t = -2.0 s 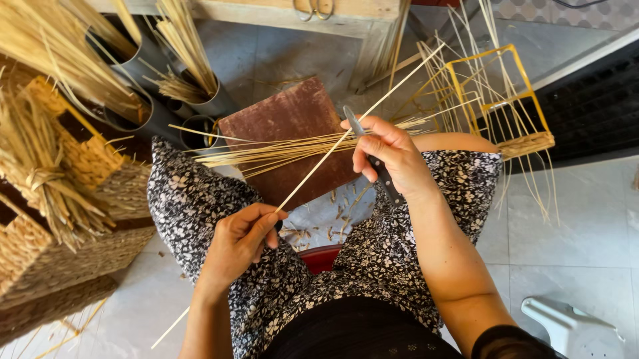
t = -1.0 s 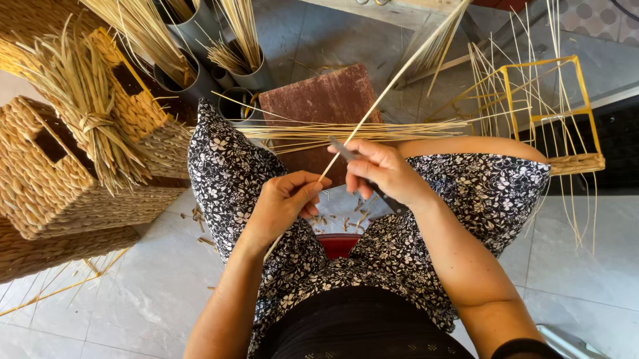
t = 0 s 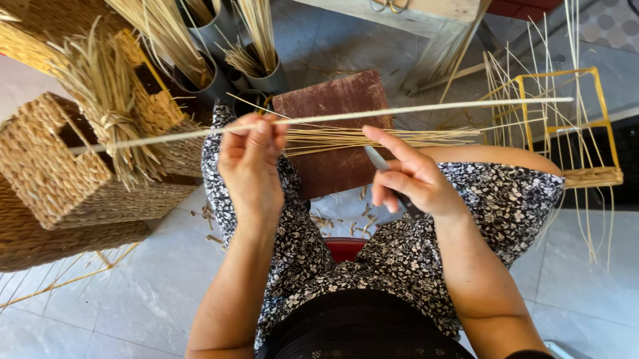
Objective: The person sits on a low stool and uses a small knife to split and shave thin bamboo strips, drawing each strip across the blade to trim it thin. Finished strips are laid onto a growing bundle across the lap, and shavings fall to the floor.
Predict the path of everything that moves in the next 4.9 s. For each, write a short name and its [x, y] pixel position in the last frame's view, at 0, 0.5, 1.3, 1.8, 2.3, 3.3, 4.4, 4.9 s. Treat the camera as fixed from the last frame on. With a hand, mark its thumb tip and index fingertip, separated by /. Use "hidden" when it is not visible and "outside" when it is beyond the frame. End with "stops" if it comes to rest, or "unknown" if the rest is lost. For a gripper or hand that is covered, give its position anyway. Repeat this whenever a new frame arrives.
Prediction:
small black-handled knife: [392, 182] [411, 160] [402, 164] [458, 143] [507, 134] [402, 150] [398, 197] [461, 184]
long bamboo strip: [315, 119] [376, 134] [371, 144] [346, 166] [318, 166] [364, 153] [383, 162] [363, 184]
left hand: [260, 125]/[258, 120] [317, 173]/[321, 159] [319, 189]/[328, 190] [291, 201]/[299, 200] [262, 207]/[272, 203] [314, 196]/[312, 194] [295, 218]/[299, 219] [273, 226]/[278, 224]
right hand: [386, 175]/[371, 137] [405, 144]/[390, 123] [392, 148]/[377, 133] [459, 123]/[448, 99] [524, 107]/[524, 79] [381, 134]/[379, 139] [396, 170]/[382, 151] [471, 157]/[462, 133]

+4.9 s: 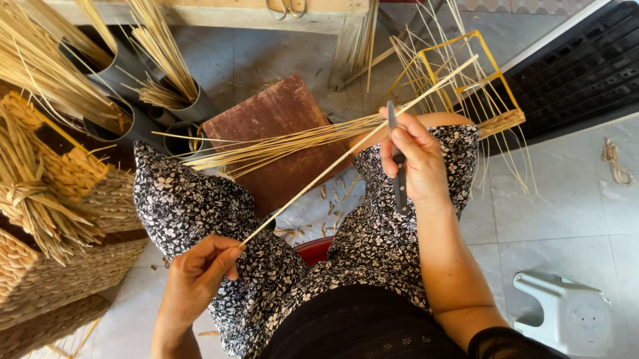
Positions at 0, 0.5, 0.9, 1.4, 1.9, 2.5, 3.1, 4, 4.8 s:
small black-handled knife: [397, 158] [463, 138] [343, 214] [387, 160] [390, 159] [333, 195] [326, 215] [322, 255] [334, 260]
long bamboo strip: [312, 183] [269, 197] [305, 154] [338, 150] [344, 143] [343, 135] [293, 177] stops
left hand: [236, 251]/[241, 248] [206, 260]/[212, 257] [260, 226]/[268, 221] [223, 239]/[223, 234] [197, 230]/[195, 228] [197, 222]/[192, 226] [252, 195]/[239, 193] [294, 206]/[284, 196] [297, 209]/[287, 195]
right hand: [397, 131]/[384, 112] [480, 103]/[478, 82] [327, 194]/[307, 173] [388, 130]/[375, 116] [394, 129]/[381, 114] [325, 171]/[310, 155] [320, 208]/[305, 175] [315, 230]/[293, 185] [325, 223]/[297, 195]

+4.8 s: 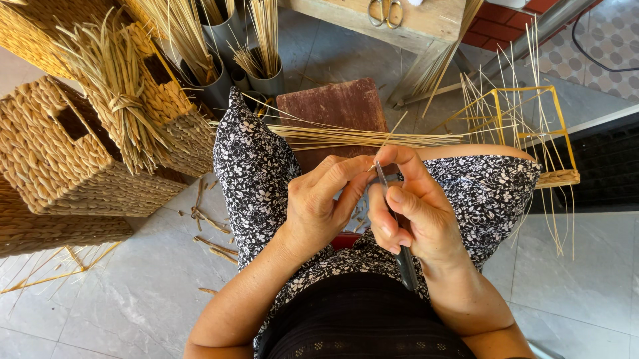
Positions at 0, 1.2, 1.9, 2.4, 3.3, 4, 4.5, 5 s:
small black-handled knife: [395, 223] [393, 224] [392, 223] [387, 220] [380, 215] [387, 212] [378, 199] [383, 198]
long bamboo strip: [382, 146] [380, 144] [380, 143] [382, 141] [377, 143] [378, 164] [376, 158] [407, 137]
left hand: [369, 175]/[370, 157] [366, 178]/[369, 161] [368, 179]/[368, 161] [365, 176]/[362, 166] [362, 180]/[360, 169] [361, 180]/[358, 159] [353, 190]/[343, 164] [314, 202]/[308, 204]
right hand: [400, 188]/[378, 160] [397, 189]/[380, 167] [395, 188]/[378, 166] [389, 187]/[373, 166] [388, 188]/[373, 166] [388, 184]/[381, 169] [373, 188]/[376, 170] [375, 178]/[376, 154]

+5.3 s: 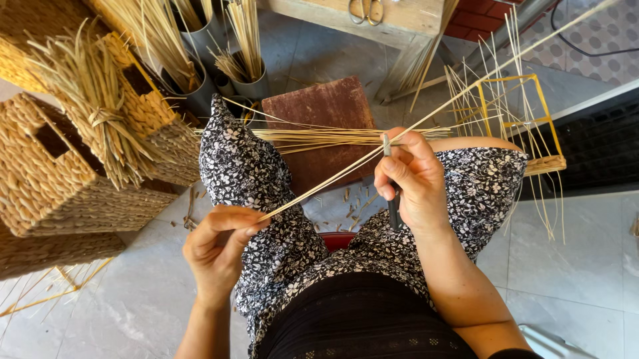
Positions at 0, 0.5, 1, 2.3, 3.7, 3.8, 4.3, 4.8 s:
small black-handled knife: [390, 182] [414, 174] [422, 173] [385, 182] [432, 177] [397, 188] [376, 187] [486, 153]
long bamboo strip: [434, 113] [434, 124] [417, 132] [377, 155] [313, 167] [320, 168] [335, 179] [295, 184]
left hand: [255, 225]/[252, 222] [188, 229]/[186, 230] [149, 229]/[147, 229] [326, 202]/[329, 219] [292, 212]/[302, 209] [305, 209]/[314, 205] [319, 206]/[330, 214] [276, 216]/[286, 225]
right hand: [388, 158]/[386, 136] [414, 149]/[414, 129] [422, 147]/[422, 130] [378, 170]/[371, 154] [429, 143]/[421, 129] [384, 165]/[376, 148] [357, 166]/[353, 170] [512, 101]/[498, 109]

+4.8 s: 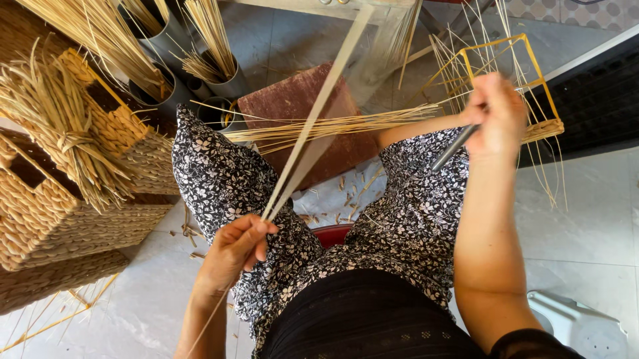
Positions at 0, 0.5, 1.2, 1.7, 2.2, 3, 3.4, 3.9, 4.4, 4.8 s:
small black-handled knife: [473, 130] [356, 179] [479, 92] [409, 24] [382, 57] [353, 92] [351, 75] outside outside [396, 75]
long bamboo strip: [285, 182] [332, 169] [448, 76] [442, 6] [417, 11] stops
left hand: [261, 222]/[273, 230] [323, 189]/[333, 194] [203, 102]/[211, 101] [318, 101]/[317, 96] [312, 155]/[307, 143] [313, 166]/[312, 153] [313, 172]/[314, 155] [316, 160]/[309, 146] [316, 144]/[306, 132] [291, 106]/[286, 94]
right hand: [496, 72]/[483, 81] [332, 156]/[323, 162] [499, 38]/[493, 43] outside [336, 16]/[330, 23] [323, 91]/[328, 85] [324, 79]/[330, 77] outside outside [371, 51]/[366, 63]

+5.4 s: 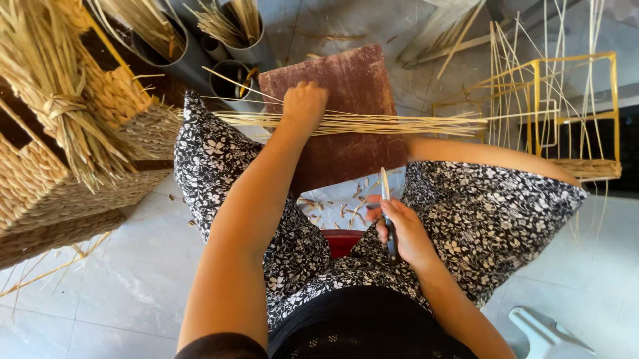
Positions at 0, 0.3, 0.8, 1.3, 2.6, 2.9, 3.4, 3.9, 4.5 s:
small black-handled knife: [388, 213] [387, 214] [389, 214] [392, 212] [552, 221] [609, 237] [404, 200] [430, 184] hidden
thin bamboo strip: hidden [307, 107] [303, 69] [271, 156] [339, 221] [303, 190] [359, 213] [372, 206] [309, 243]
left hand: [322, 92]/[323, 93] [321, 88]/[322, 86] [312, 63]/[313, 65] [238, 177]/[242, 167] [228, 243]/[233, 235] [239, 241]/[246, 231] [320, 247]/[322, 242] [338, 245]/[339, 240] [311, 247]/[315, 242]
right hand: [383, 199]/[365, 198] [378, 196]/[359, 194] [395, 188]/[365, 190] [394, 201]/[371, 196] [565, 218]/[580, 193] outside [402, 201]/[393, 172] [424, 183]/[416, 159] [520, 153]/[531, 127]

